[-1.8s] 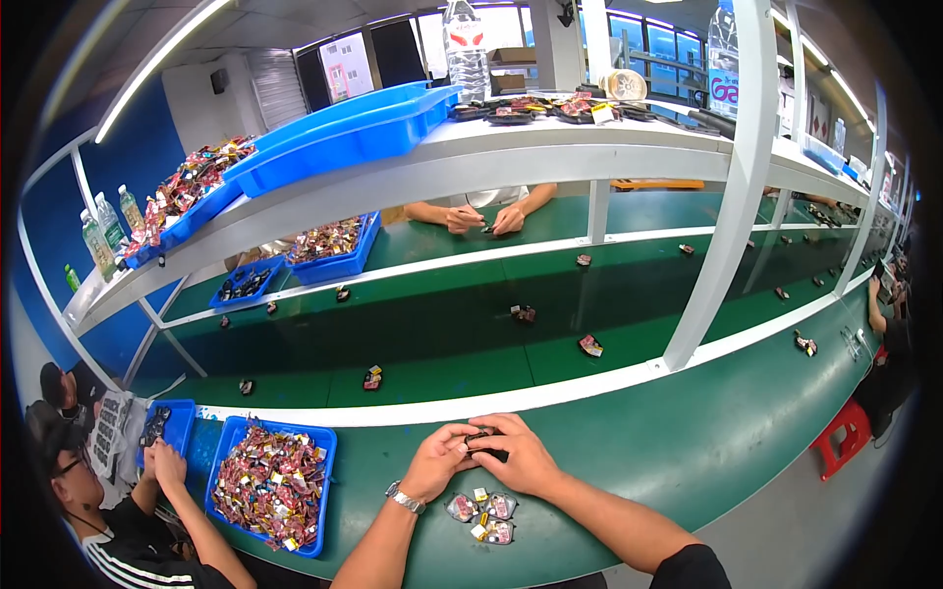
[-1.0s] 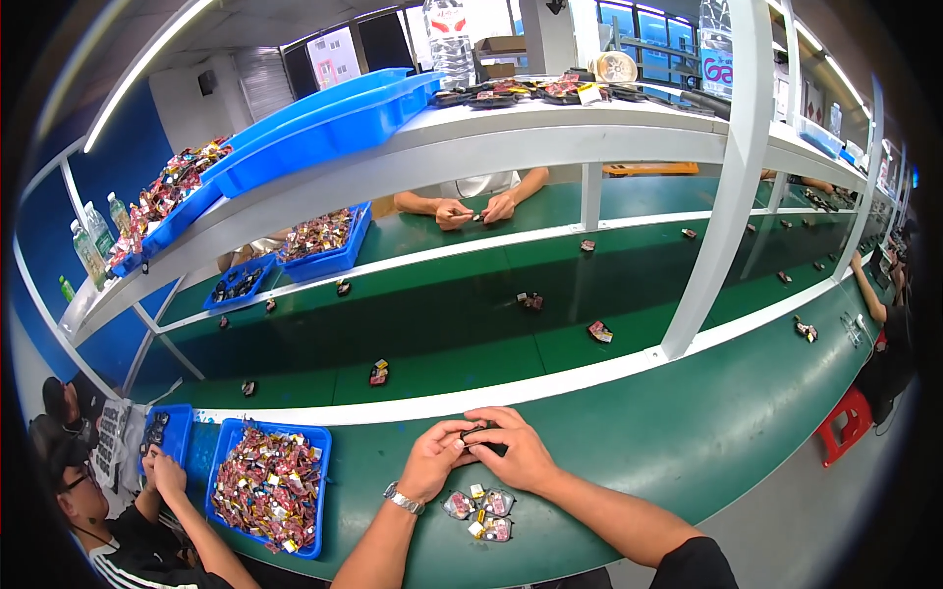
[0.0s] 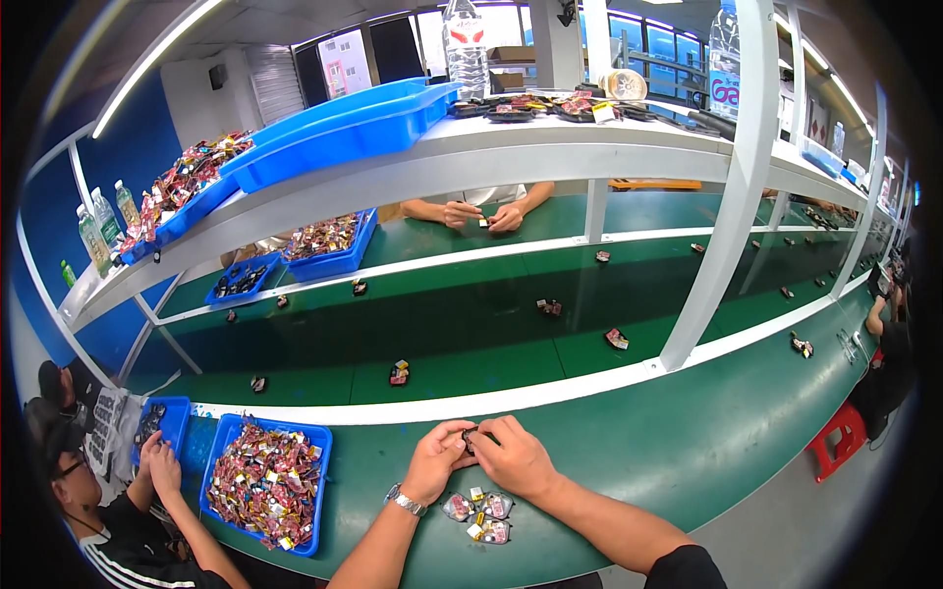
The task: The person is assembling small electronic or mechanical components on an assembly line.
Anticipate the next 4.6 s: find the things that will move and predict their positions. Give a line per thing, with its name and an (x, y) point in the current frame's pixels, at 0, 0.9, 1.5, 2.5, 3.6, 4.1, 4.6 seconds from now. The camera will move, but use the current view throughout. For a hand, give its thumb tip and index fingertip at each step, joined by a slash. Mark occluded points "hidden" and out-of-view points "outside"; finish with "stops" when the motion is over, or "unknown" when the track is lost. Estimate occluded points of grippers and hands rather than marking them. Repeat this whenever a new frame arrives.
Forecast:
small black casing with circuit board: (471, 440) (470, 435) (603, 346) stops
small black casing with circuit board: (550, 308) (550, 308) (550, 308) (473, 478) (453, 445) (466, 443) (469, 443)
left hand: (464, 441)/(470, 425) (460, 438)/(466, 424) (453, 439)/(457, 423) (479, 446)/(497, 450) (466, 449)/(477, 424) stops
right hand: (480, 448)/(476, 439) (471, 448)/(469, 434) (527, 340)/(540, 325) (506, 475)/(490, 437) (483, 451)/(481, 444) (479, 452)/(475, 444) (477, 452)/(472, 442)

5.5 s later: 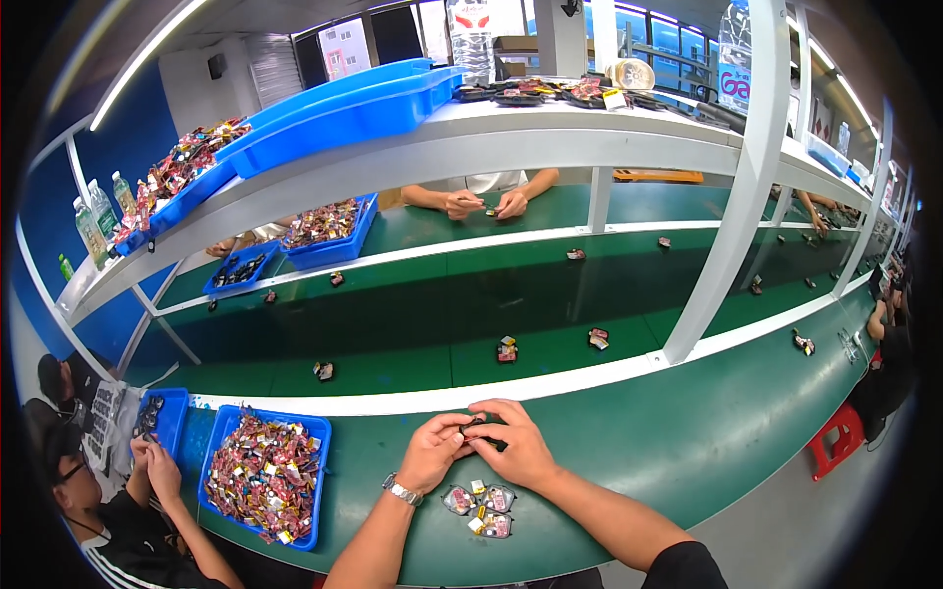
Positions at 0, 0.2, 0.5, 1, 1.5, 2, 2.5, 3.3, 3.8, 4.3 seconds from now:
small black casing with circuit board: (477, 428) (474, 426) (470, 429) (468, 431) (464, 430) (462, 429) (465, 431) (566, 355) stops
small black casing with circuit board: (507, 350) (507, 350) (507, 350) (507, 350) (507, 350) (507, 350) (507, 350) (520, 374) (524, 384) (448, 460)
right hand: (477, 442)/(470, 431) (472, 442)/(464, 431) (474, 442)/(469, 426) (479, 440)/(473, 430) (478, 436)/(473, 429) (476, 434)/(473, 428) (476, 433)/(474, 425) (520, 349)/(535, 331) (528, 390)/(539, 362) (488, 454)/(475, 419)

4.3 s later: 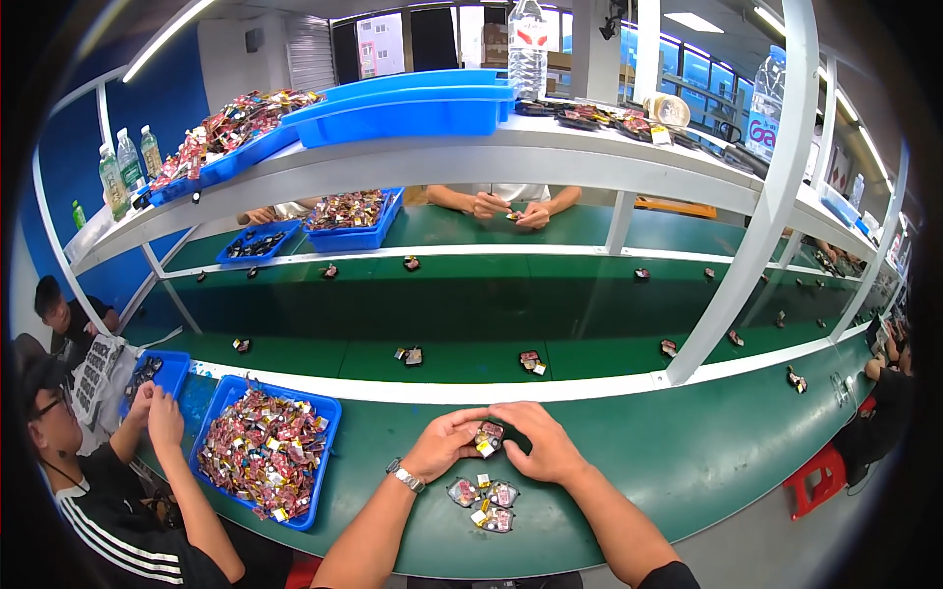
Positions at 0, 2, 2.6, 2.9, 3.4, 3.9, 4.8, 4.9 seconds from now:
right hand: (496, 450)/(489, 413) (500, 440)/(500, 433) (496, 442)/(492, 434) (493, 440)/(492, 433) (490, 440)/(488, 429) (485, 441)/(481, 429) (490, 432)/(486, 420) (493, 429)/(491, 419)

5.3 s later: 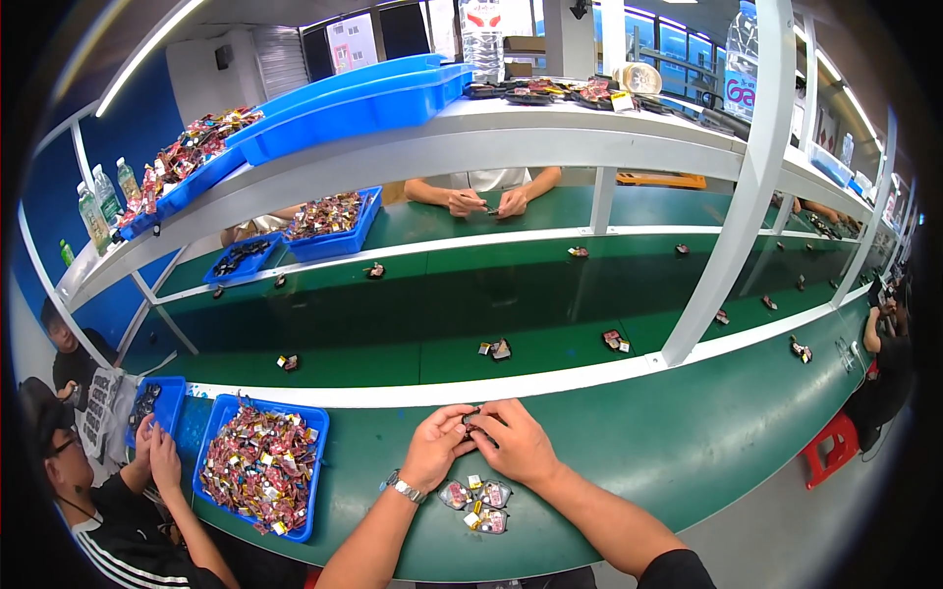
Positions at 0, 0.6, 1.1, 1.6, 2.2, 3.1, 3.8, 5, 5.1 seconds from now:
small black casing with circuit board: (473, 421) (471, 428) (488, 418) (434, 387) (549, 348) stops
small black casing with circuit board: (497, 350) (497, 350) (497, 350) (497, 350) (517, 350) (456, 453) (463, 443) (488, 453) (489, 454)
left hand: (465, 426)/(471, 410) (467, 428)/(474, 412) (463, 424)/(467, 408) (456, 415)/(441, 385) (467, 417)/(472, 405) (466, 430)/(482, 417) (475, 442)/(484, 420) (471, 435)/(476, 427) (472, 435)/(475, 429)
right hand: (479, 435)/(477, 424) (481, 431)/(479, 425) (476, 435)/(471, 421) (465, 385)/(465, 369) (539, 353)/(561, 335) (493, 450)/(473, 413) (489, 439)/(488, 432) (487, 439)/(481, 433) (486, 439)/(480, 433)

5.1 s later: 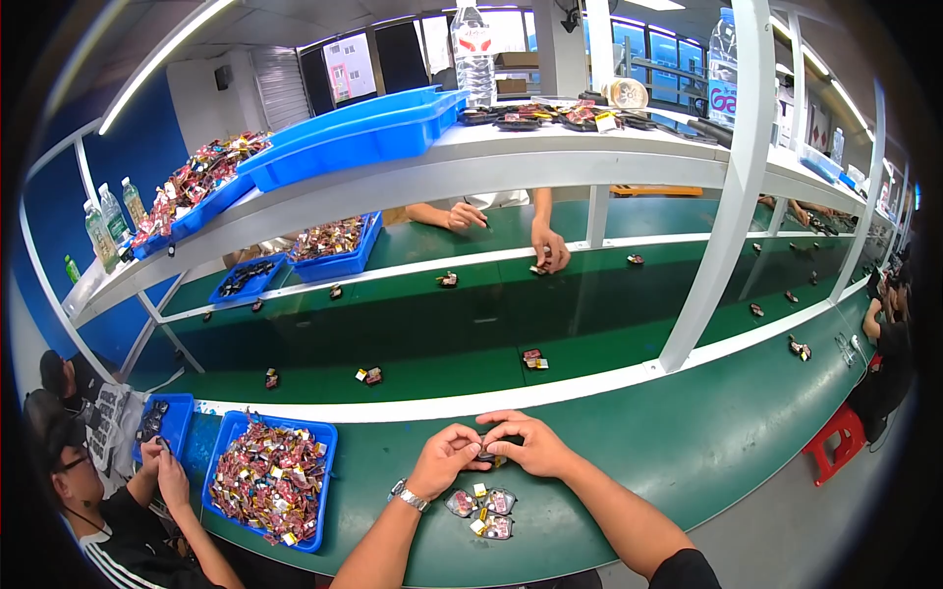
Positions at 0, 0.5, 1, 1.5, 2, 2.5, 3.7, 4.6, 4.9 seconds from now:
small black casing with circuit board: (488, 452) (485, 440) (485, 438) (486, 437) (484, 438) (477, 440) (474, 437) stops
left hand: (476, 446)/(479, 440) (472, 442)/(481, 428) (470, 441)/(477, 430) (467, 441)/(472, 430) stops

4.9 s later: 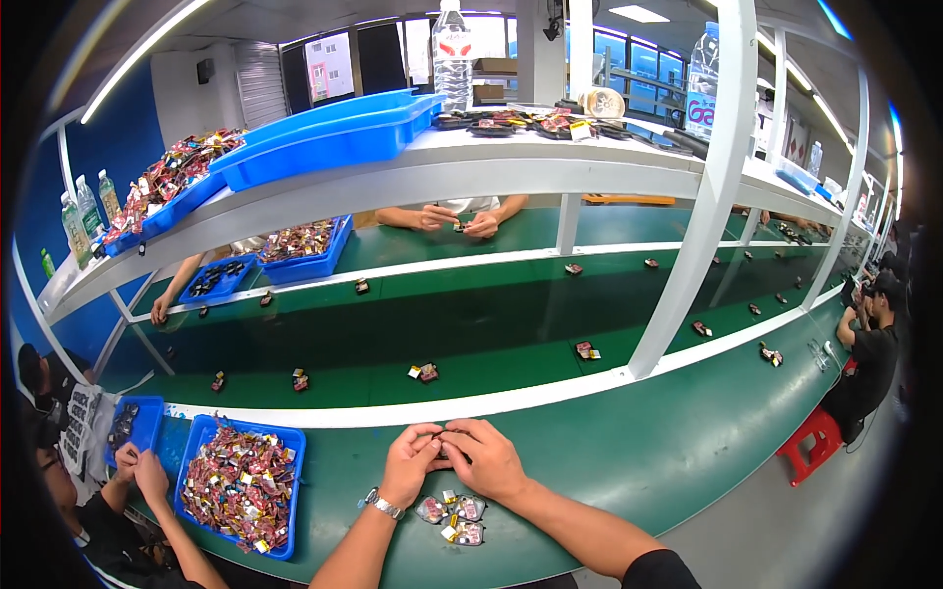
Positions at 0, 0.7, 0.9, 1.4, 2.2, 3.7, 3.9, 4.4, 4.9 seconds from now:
small black casing with circuit board: (443, 439) (483, 374) (504, 369) (555, 355) stops
small black casing with circuit board: (424, 373) (424, 373) (424, 373) (432, 431) (441, 440) stops
left hand: (438, 442)/(439, 429) (435, 432)/(435, 418) (433, 433)/(437, 424) (412, 425)/(424, 422) (436, 442)/(442, 425) (441, 453)/(446, 436) (437, 451)/(444, 435) unknown
right hand: (450, 447)/(447, 439) (481, 382)/(484, 363) (471, 373)/(482, 347) (455, 437)/(447, 403) (455, 444)/(451, 432) (455, 459)/(454, 452) (451, 457)/(449, 449) (449, 454)/(445, 444) (448, 454)/(440, 442)

